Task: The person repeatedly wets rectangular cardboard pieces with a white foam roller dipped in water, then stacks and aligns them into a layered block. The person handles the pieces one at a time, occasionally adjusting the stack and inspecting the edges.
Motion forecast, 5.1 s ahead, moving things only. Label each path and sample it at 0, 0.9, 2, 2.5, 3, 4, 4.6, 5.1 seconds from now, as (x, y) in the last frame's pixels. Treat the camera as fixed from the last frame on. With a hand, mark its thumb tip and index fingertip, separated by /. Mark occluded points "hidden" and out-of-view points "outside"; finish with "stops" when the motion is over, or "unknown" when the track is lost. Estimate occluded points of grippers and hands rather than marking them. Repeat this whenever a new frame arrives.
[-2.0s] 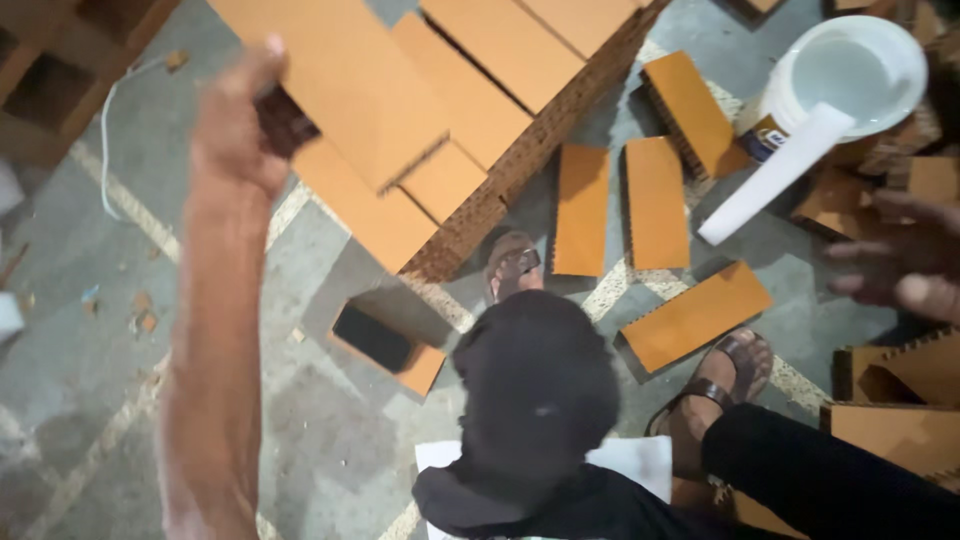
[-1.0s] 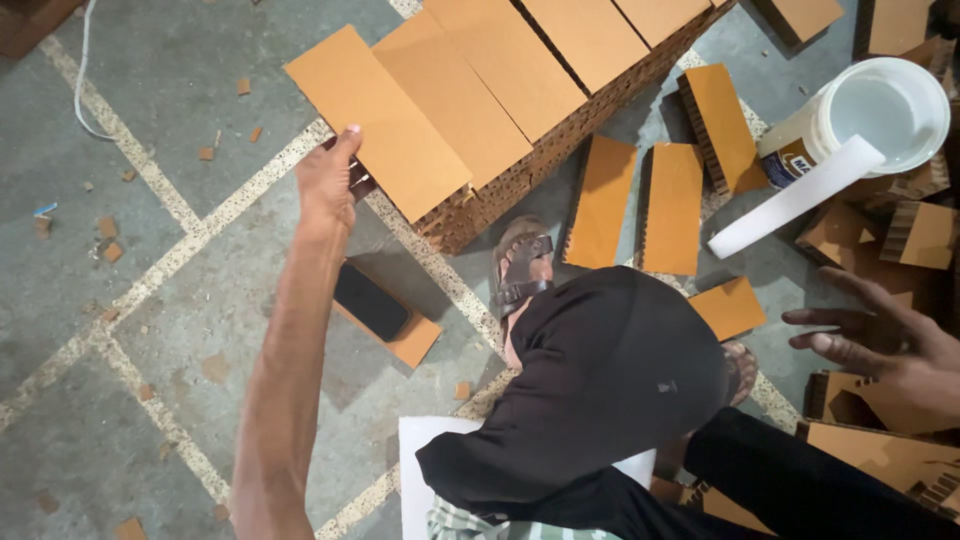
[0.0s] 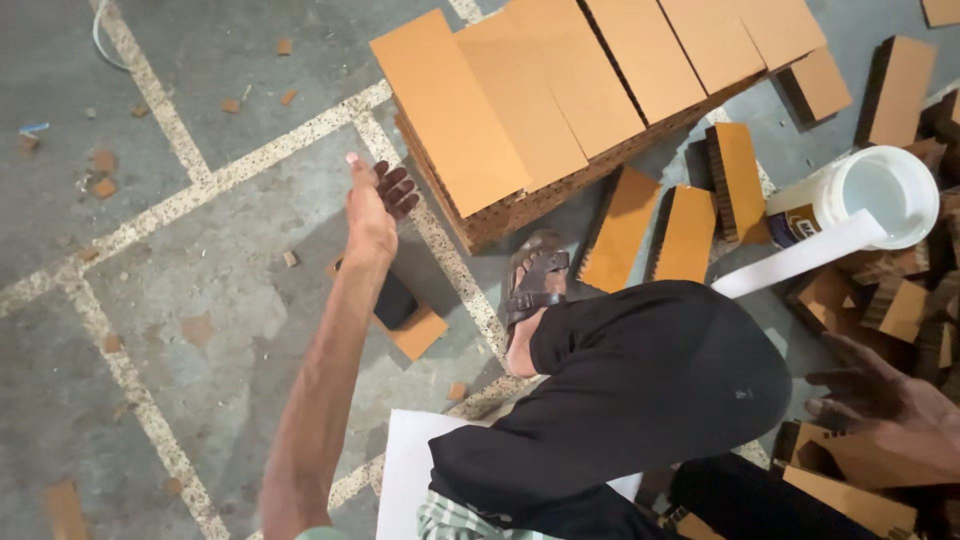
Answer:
tan honeycomb cardboard piece: hidden hidden (940, 352) (835, 353) (736, 368) (823, 333) (938, 390) outside
orange wetted honeycomb cardboard piece: (745, 339) (745, 339) (745, 339) (745, 339) (745, 339) (792, 308) (894, 370) (944, 355)
left hand: (348, 154)/(389, 160) (383, 171)/(406, 172) (495, 303)/(501, 303) (508, 337)/(517, 347) (586, 341)/(588, 354) (747, 354)/(788, 261) (918, 349)/(903, 252) (931, 350)/(894, 255)
right hand: (819, 406)/(831, 342) (815, 417)/(828, 360) (751, 339)/(760, 317) (797, 347)/(884, 358) (716, 400)/(707, 349) (766, 397)/(818, 327) (871, 423)/(882, 337) (956, 409)/(946, 322)

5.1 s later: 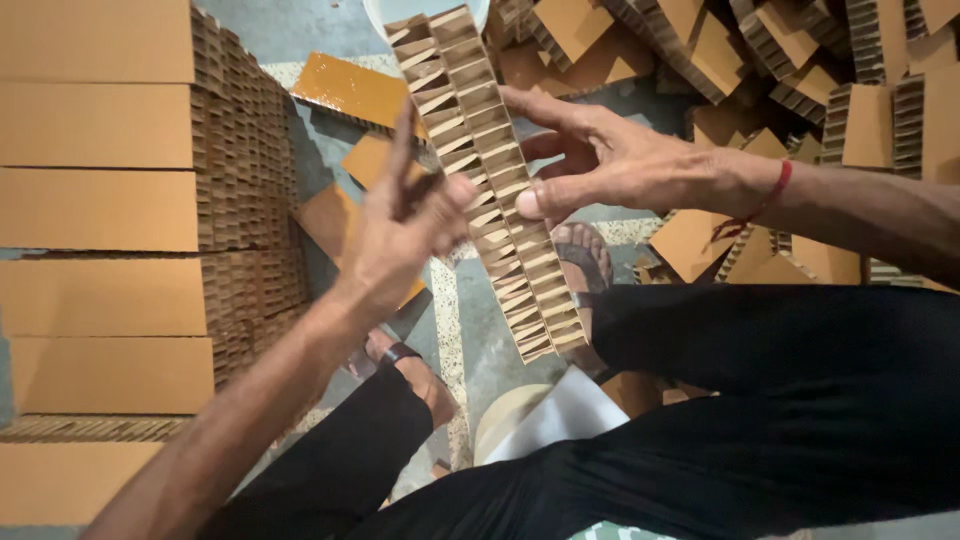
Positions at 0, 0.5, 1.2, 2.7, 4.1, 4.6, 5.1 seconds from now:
tan honeycomb cardboard piece: (510, 187) (502, 192) (503, 191) (488, 194) (510, 202) (508, 206) (508, 210)
left hand: (471, 192)/(400, 103) (487, 227)/(422, 139) (491, 224)/(430, 140) (464, 211)/(416, 114) (480, 218)/(420, 120) (470, 214)/(419, 122) (472, 211)/(420, 126)
right hand: (540, 216)/(496, 97) (541, 256)/(496, 127) (537, 249)/(498, 127) (529, 276)/(491, 120) (510, 238)/(498, 106) (525, 223)/(494, 110) (523, 221)/(498, 111)

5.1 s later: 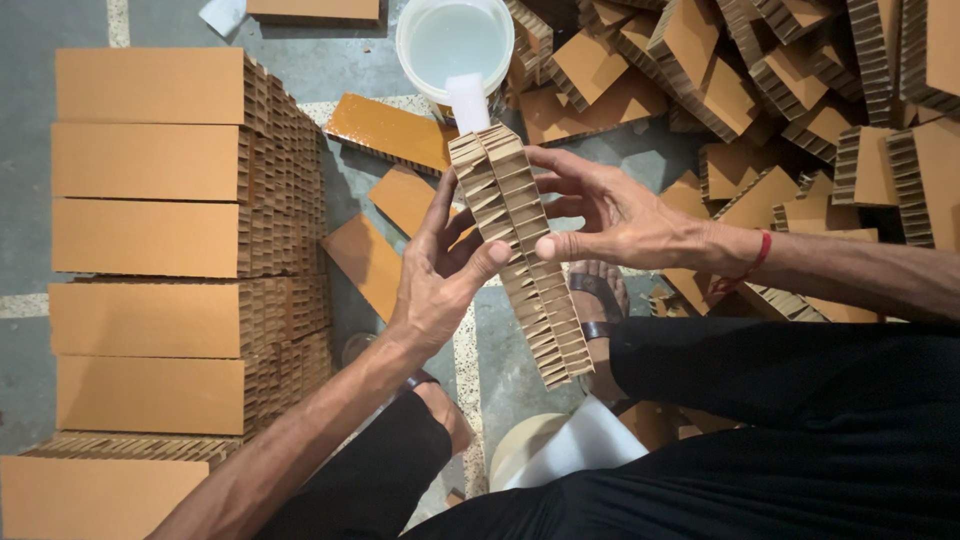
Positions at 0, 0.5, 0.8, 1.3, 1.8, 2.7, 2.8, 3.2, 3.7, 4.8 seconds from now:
tan honeycomb cardboard piece: (537, 247) (539, 250) (539, 249) (539, 250) (518, 199) (514, 205) (514, 208) (424, 145) stops
orange wetted honeycomb cardboard piece: (506, 255) (507, 259) (507, 258) (508, 259) (473, 195) (467, 198) (462, 200) (414, 215) stops
left hand: (502, 247)/(452, 167) (506, 252)/(452, 169) (505, 253)/(450, 170) (506, 253)/(453, 169) (545, 258)/(476, 159) (524, 243)/(480, 182) (513, 239)/(477, 194) (350, 144)/(351, 150) (328, 129)/(341, 131) (332, 137)/(351, 138)
right hand: (550, 257)/(524, 154) (550, 259)/(526, 155) (550, 259)/(524, 155) (551, 261)/(522, 156) (523, 268)/(541, 119) (516, 270)/(537, 126) (514, 273)/(532, 120) (558, 192)/(537, 170) (559, 200)/(518, 180) (562, 209)/(524, 181)

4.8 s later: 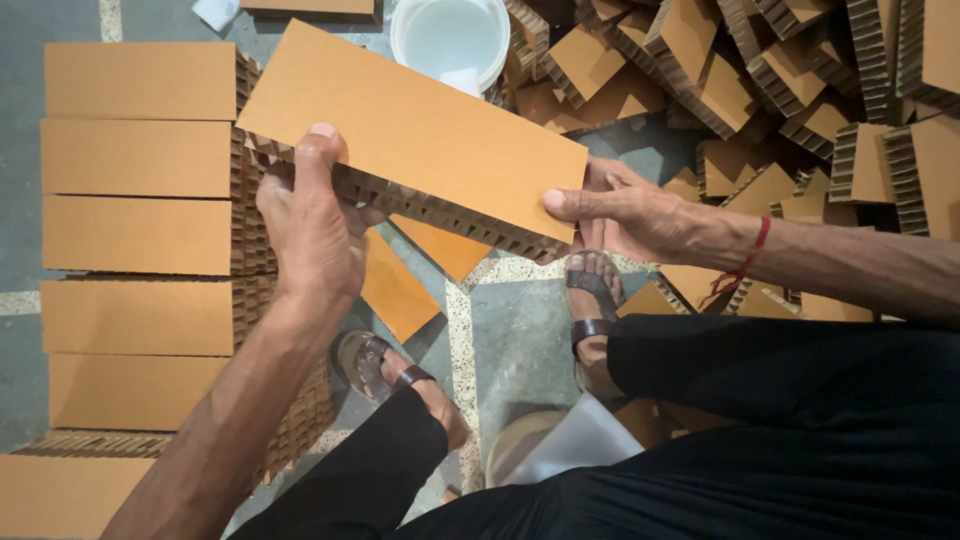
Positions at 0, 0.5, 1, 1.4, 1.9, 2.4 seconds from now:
tan honeycomb cardboard piece: (415, 132) (419, 133) (438, 133) (440, 134) (483, 132) (533, 164)
orange wetted honeycomb cardboard piece: (405, 204) (410, 206) (426, 205) (430, 206) (416, 183) (468, 142)
left hand: (323, 130)/(342, 132) (333, 131)/(350, 131) (406, 154)/(369, 124) (403, 153)/(366, 125) (456, 212)/(406, 158) (515, 269)/(445, 204)
right hand: (557, 203)/(520, 176) (559, 206)/(518, 175) (574, 213)/(528, 198) (575, 211)/(537, 204) (587, 216)/(571, 202) (592, 237)/(555, 189)

